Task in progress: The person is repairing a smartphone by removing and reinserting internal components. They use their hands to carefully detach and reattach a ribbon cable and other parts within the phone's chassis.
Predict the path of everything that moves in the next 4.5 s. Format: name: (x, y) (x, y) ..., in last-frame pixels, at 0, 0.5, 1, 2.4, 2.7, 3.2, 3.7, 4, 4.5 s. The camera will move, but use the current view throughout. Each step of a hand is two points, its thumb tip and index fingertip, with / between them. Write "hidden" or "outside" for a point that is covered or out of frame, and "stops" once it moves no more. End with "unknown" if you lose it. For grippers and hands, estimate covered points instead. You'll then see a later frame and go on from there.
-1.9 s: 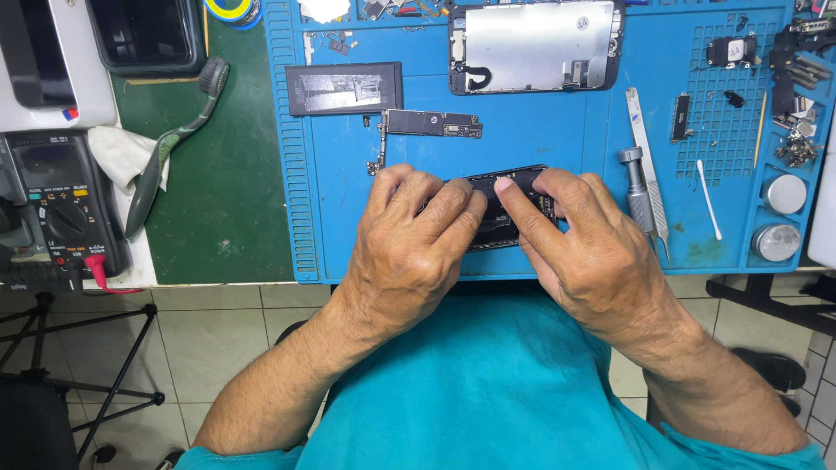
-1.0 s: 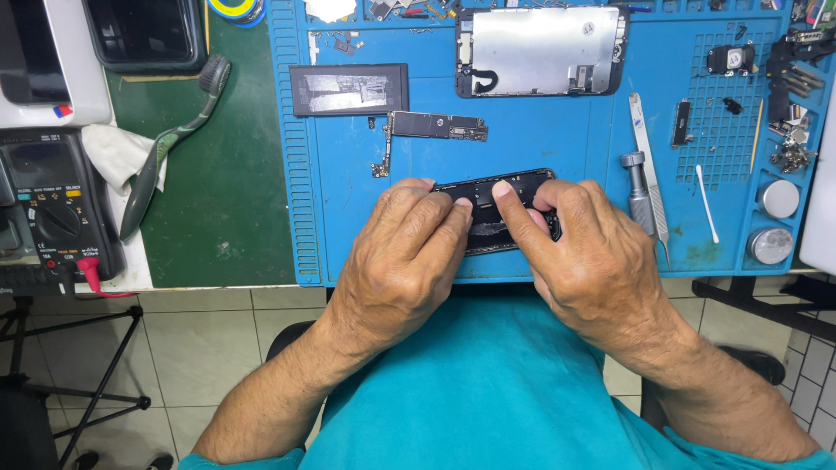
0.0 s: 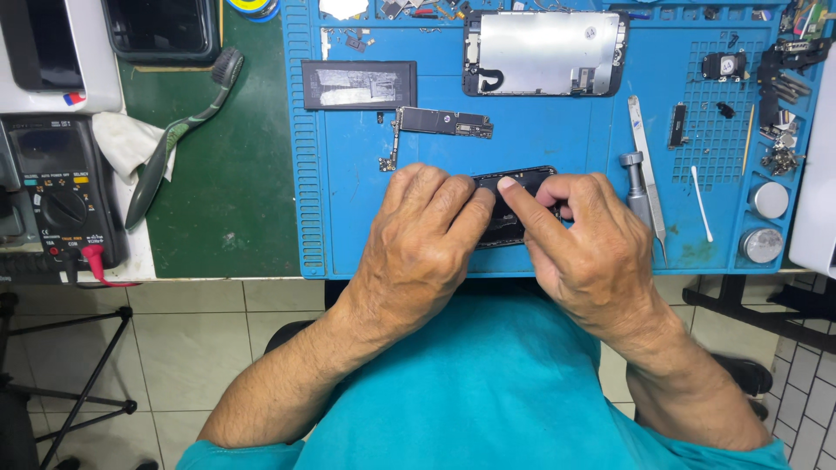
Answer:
black ribbon cable: (519, 184) (535, 200) (552, 185) (556, 187) (557, 187) (558, 181) (565, 177) stops
blue adhesive backing film: hidden hidden hidden hidden (545, 187) (534, 188) (531, 186) (526, 191) (540, 126)
left hand: (476, 197)/(489, 188) (509, 198)/(519, 191) (535, 202)/(535, 189) (543, 192)/(528, 206) (542, 194)/(526, 207) (525, 192)/(510, 205) (519, 196)/(503, 206) (509, 193)/(493, 210) (513, 130)/(496, 150)
right hand: (550, 199)/(507, 180) (526, 200)/(529, 178) (566, 196)/(568, 187) (568, 190)/(568, 187) (570, 189)/(568, 188) (577, 185)/(574, 185) (590, 182)/(588, 187) (599, 181)/(593, 186) (589, 191)/(581, 192)

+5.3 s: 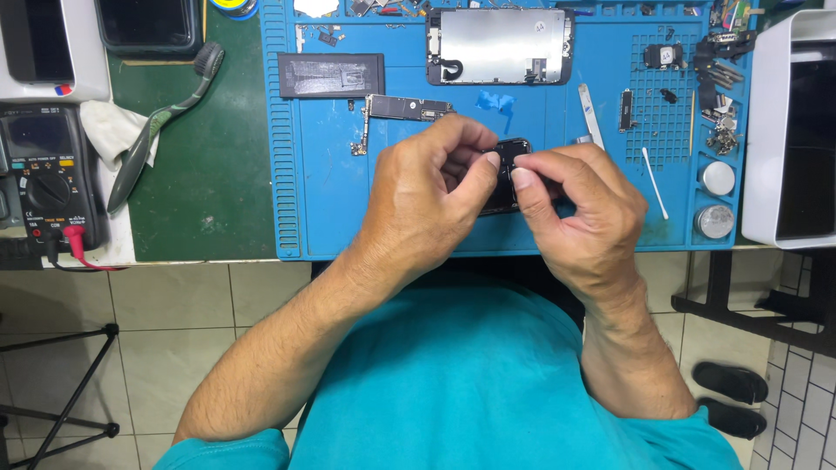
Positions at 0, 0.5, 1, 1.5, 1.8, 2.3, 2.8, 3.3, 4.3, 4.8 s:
black ribbon cable: (509, 157) (494, 153) (487, 156) (486, 153) (498, 151) (498, 153) (499, 150) (489, 147) (485, 144) (479, 147)
left hand: (493, 157)/(497, 154) (471, 151)/(480, 152) (473, 154)/(484, 146) (472, 165)/(477, 162) (471, 158)/(481, 159) (473, 157)/(480, 160) (480, 156)/(480, 158) (474, 155)/(475, 156) (469, 146)/(464, 146) (440, 153)/(435, 144)
right hand: (520, 169)/(522, 161) (515, 159)/(507, 132) (503, 161)/(496, 136) (501, 158)/(494, 136) (517, 170)/(509, 154) (500, 189)/(499, 169) (501, 164)/(520, 181) (505, 155)/(507, 141) (509, 161)/(494, 144) (511, 162)/(490, 145)

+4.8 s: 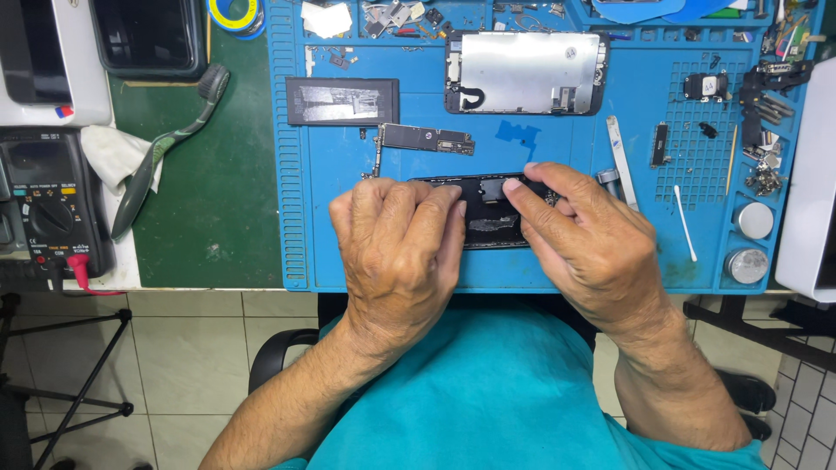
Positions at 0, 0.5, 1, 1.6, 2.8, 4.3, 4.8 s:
left hand: (457, 199)/(453, 190) (468, 204)/(463, 198) (479, 196)/(476, 193) (479, 201)/(484, 190) (486, 214)/(484, 195) stops

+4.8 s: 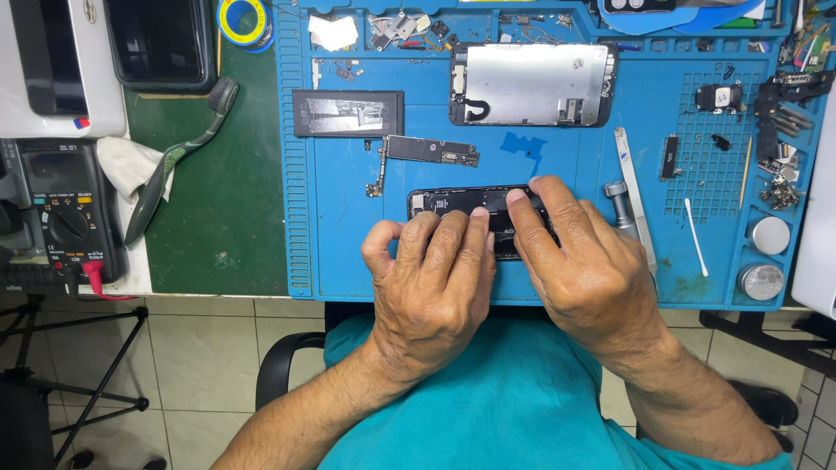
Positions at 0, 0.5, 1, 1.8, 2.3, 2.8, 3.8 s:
left hand: (489, 231)/(483, 214) (490, 230)/(485, 200) (480, 234)/(485, 197) (486, 223)/(480, 191) (488, 225)/(481, 197) stops
right hand: (523, 212)/(516, 194) (525, 209)/(518, 193) (525, 212)/(520, 196) (527, 217)/(517, 194) (543, 229)/(520, 189) (553, 244)/(515, 200) (555, 238)/(509, 198)

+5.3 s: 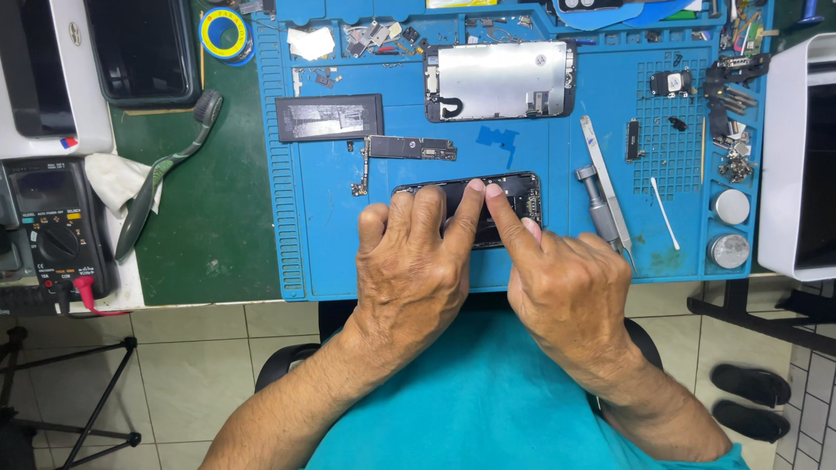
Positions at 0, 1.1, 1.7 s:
right hand: (541, 224)/(494, 191) (549, 223)/(510, 184) (550, 230)/(518, 188)

